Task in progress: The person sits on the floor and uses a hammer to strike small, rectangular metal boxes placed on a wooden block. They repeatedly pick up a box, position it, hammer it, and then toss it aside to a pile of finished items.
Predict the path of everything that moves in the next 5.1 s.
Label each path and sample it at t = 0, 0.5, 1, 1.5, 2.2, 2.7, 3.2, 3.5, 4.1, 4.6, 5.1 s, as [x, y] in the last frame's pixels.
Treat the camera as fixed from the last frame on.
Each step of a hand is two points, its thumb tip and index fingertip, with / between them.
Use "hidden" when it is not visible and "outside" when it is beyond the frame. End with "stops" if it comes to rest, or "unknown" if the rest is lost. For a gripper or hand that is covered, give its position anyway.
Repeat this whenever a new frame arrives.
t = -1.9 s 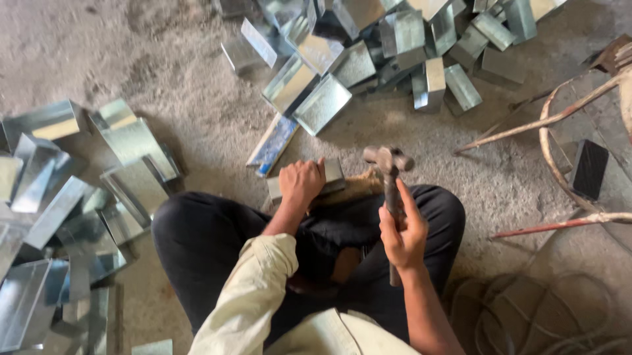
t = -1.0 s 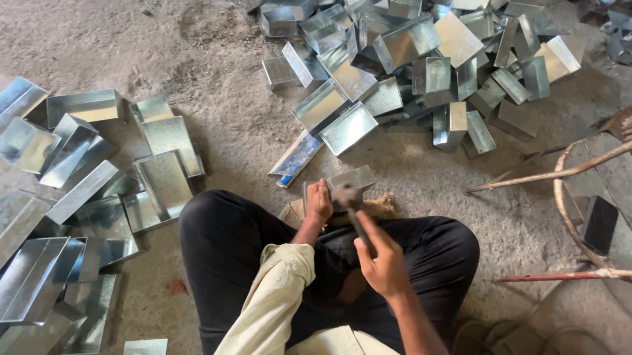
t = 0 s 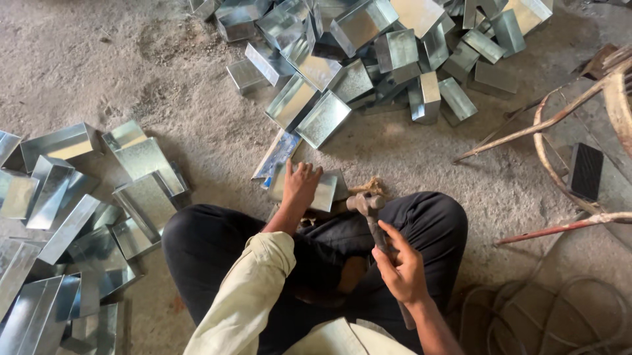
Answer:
ball-peen hammer: [377, 231] [343, 189] [378, 180] [353, 189] [323, 180] [358, 181] [382, 183] [352, 198] [356, 208] [366, 212] [339, 217]
rectangular sheet-metal box: [304, 188] [296, 196] [304, 179] [304, 181] [328, 176] [315, 187] [297, 173] [302, 169] [304, 185] [330, 173] [329, 176]
left hand: [310, 182]/[319, 166] [304, 184]/[308, 169] [317, 172]/[316, 164] [317, 172]/[316, 167] [318, 184]/[312, 165] [302, 180]/[298, 165] [313, 190]/[318, 181] [313, 192]/[314, 176] [323, 170]/[313, 185] [305, 163]/[309, 182] [304, 174]/[307, 181]
right hand: [376, 251]/[381, 223] [339, 197]/[341, 173] [371, 201]/[384, 175] [350, 195]/[354, 175] [325, 194]/[321, 165] [357, 197]/[362, 167] [376, 204]/[390, 178] [350, 208]/[355, 185] [364, 225]/[372, 201] [366, 236]/[372, 209] [340, 231]/[338, 208]

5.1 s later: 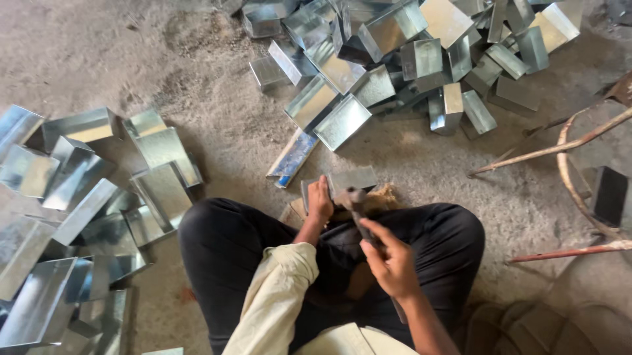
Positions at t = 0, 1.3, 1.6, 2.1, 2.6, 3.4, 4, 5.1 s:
ball-peen hammer: [363, 225] [355, 210] [358, 209] [353, 222] [353, 214] [362, 190] [395, 185] [400, 182]
rectangular sheet-metal box: [350, 183] [349, 33] [362, 69] stops
rectangular sheet-metal box: [163, 196] [163, 196] [163, 196] [159, 190] [187, 132] [319, 199] [315, 182] [344, 179]
left hand: [323, 179]/[324, 186] [344, 111]/[328, 75] [216, 108]/[180, 77] [155, 204]/[128, 201] [159, 135]/[161, 118] [315, 184]/[325, 172] [321, 178]/[327, 164] [326, 186]/[320, 169]
right hand: [363, 239]/[363, 216] [350, 219]/[349, 207] [353, 221]/[354, 206] [346, 234]/[352, 214] [349, 222]/[348, 212] [356, 209]/[367, 187] [392, 206]/[404, 182] [393, 208]/[409, 177]

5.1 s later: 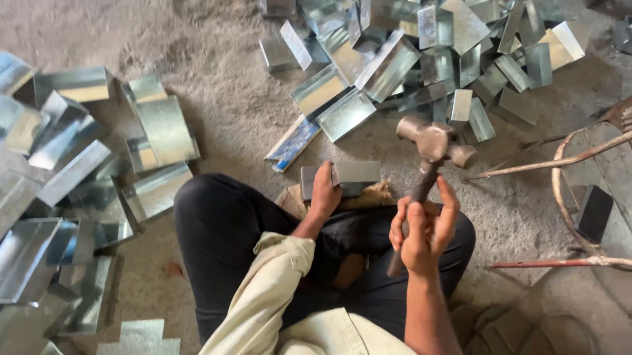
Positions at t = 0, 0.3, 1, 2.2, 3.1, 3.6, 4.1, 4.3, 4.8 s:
ball-peen hammer: [424, 182] [370, 176] [388, 187] [442, 202] [383, 209] [418, 220] [379, 227] [407, 221] [398, 223]
rectangular sheet-metal box: [354, 174] [353, 173] [350, 171] [329, 170] [329, 177] [348, 168] [352, 168] [304, 153] [313, 177]
left hand: [336, 179]/[333, 161] [337, 180]/[336, 164] [337, 170]/[336, 159] [346, 170]/[331, 171] [347, 163]/[325, 179] [320, 161]/[324, 178] [327, 163]/[330, 177] [326, 172]/[326, 155] [317, 164]/[324, 151]
right hand: [414, 207]/[434, 179] [371, 195]/[374, 164] [388, 203]/[394, 176] [436, 226]/[457, 201] [390, 223]/[398, 201] [411, 245]/[429, 214] [385, 249]/[388, 221] [403, 245]/[414, 218] [398, 246]/[405, 219]

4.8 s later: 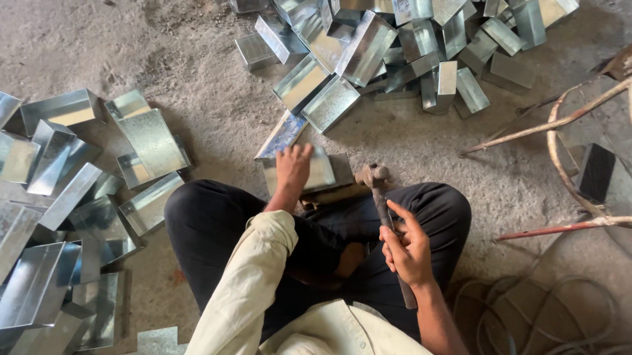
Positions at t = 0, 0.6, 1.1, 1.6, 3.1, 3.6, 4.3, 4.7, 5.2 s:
ball-peen hammer: [382, 207] [379, 174] [363, 179] [399, 180] [411, 172] [370, 184] [377, 212] [390, 208] [370, 233]
rectangular sheet-metal box: [298, 172] [313, 185] [309, 174] [338, 161] [300, 154] [300, 161] [305, 174] [337, 159] [336, 156]
left hand: [302, 159]/[308, 145] [313, 168]/[322, 153] [318, 171]/[322, 158] [318, 175]/[314, 153] [333, 181]/[317, 166] [322, 170]/[318, 166] [321, 149]/[316, 157] [305, 160]/[314, 158] [314, 159]/[315, 162]
right hand: [383, 230]/[388, 202] [377, 202]/[384, 181] [370, 192]/[375, 171] [398, 218]/[412, 188] [403, 200]/[419, 177] [368, 207]/[374, 185] [369, 238]/[382, 215] [372, 236]/[395, 209] [372, 255]/[377, 228]

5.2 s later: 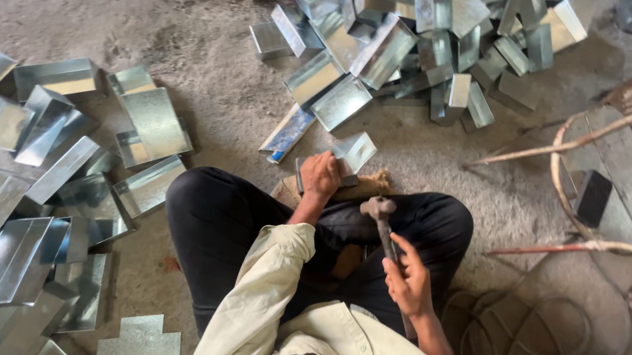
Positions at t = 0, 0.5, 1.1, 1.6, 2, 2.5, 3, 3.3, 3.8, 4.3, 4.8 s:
ball-peen hammer: [385, 237] [365, 188] [364, 192] [367, 194] [362, 188] [356, 190] [355, 189] [360, 191] [368, 189] [385, 181] [415, 178]
rectangular sheet-metal box: [351, 155] [321, 151] [386, 9] outside stops
rectangular sheet-metal box: [22, 260] [22, 260] [22, 260] [22, 260] [22, 260] [60, 286] [92, 209] [268, 128] [331, 182] [323, 182] [323, 165]
rectangular sheet-metal box: [67, 240] [67, 240] [67, 240] [67, 240] [67, 240] [82, 251] [98, 262] [106, 248] stops
left hand: [333, 157]/[333, 160] [323, 147]/[322, 126] [358, 79]/[323, 41] [144, 163]/[90, 150] [58, 277]/outside [103, 257]/[103, 254] [139, 201]/[119, 193] [291, 134]/[299, 129] [338, 196]/[336, 189] [316, 171]/[327, 157] [335, 164]/[339, 151]
right hand: [386, 259]/[392, 232] [361, 202]/[372, 186] [361, 203]/[369, 189] [359, 210]/[371, 195] [352, 204]/[367, 191] [346, 206]/[359, 192] [349, 200]/[354, 193] [356, 200]/[357, 199] [360, 205]/[367, 190] [375, 208]/[392, 188] [400, 214]/[425, 186]

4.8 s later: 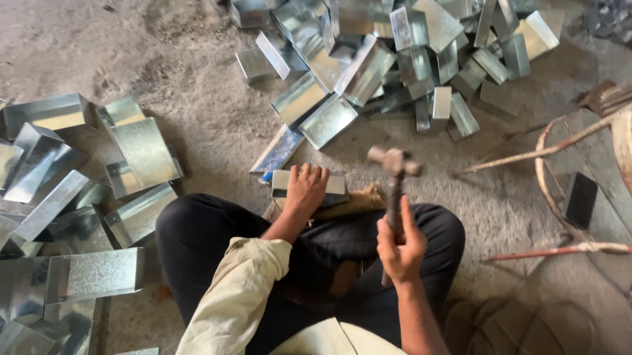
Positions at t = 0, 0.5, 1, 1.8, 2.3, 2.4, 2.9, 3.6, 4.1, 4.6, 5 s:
ball-peen hammer: [394, 192] [382, 193] [389, 188] [348, 185] [375, 181] [385, 185] [380, 197] [382, 198] [370, 202] [398, 210] [368, 216]
rectangular sheet-metal box: [308, 184] [308, 186] [338, 171] [342, 178] [341, 182] [316, 194] [311, 197] [304, 193] [303, 175] [303, 183] [313, 195]
left hand: [320, 182]/[324, 170] [319, 180]/[319, 175] [319, 189]/[315, 172] [325, 192]/[322, 174] [322, 189]/[323, 175] [325, 190]/[327, 181] [318, 187]/[319, 179] [311, 183]/[313, 167] [325, 201]/[318, 189] [321, 184]/[315, 184] [331, 179]/[323, 190]
right hand: [382, 227]/[403, 199] [376, 219]/[389, 194] [384, 226]/[399, 193] [361, 209]/[364, 179] [374, 216]/[383, 185] [380, 218]/[392, 188] [372, 217]/[382, 193] [376, 225]/[386, 200] [366, 228]/[378, 205] [390, 248]/[418, 222] [375, 246]/[383, 223]

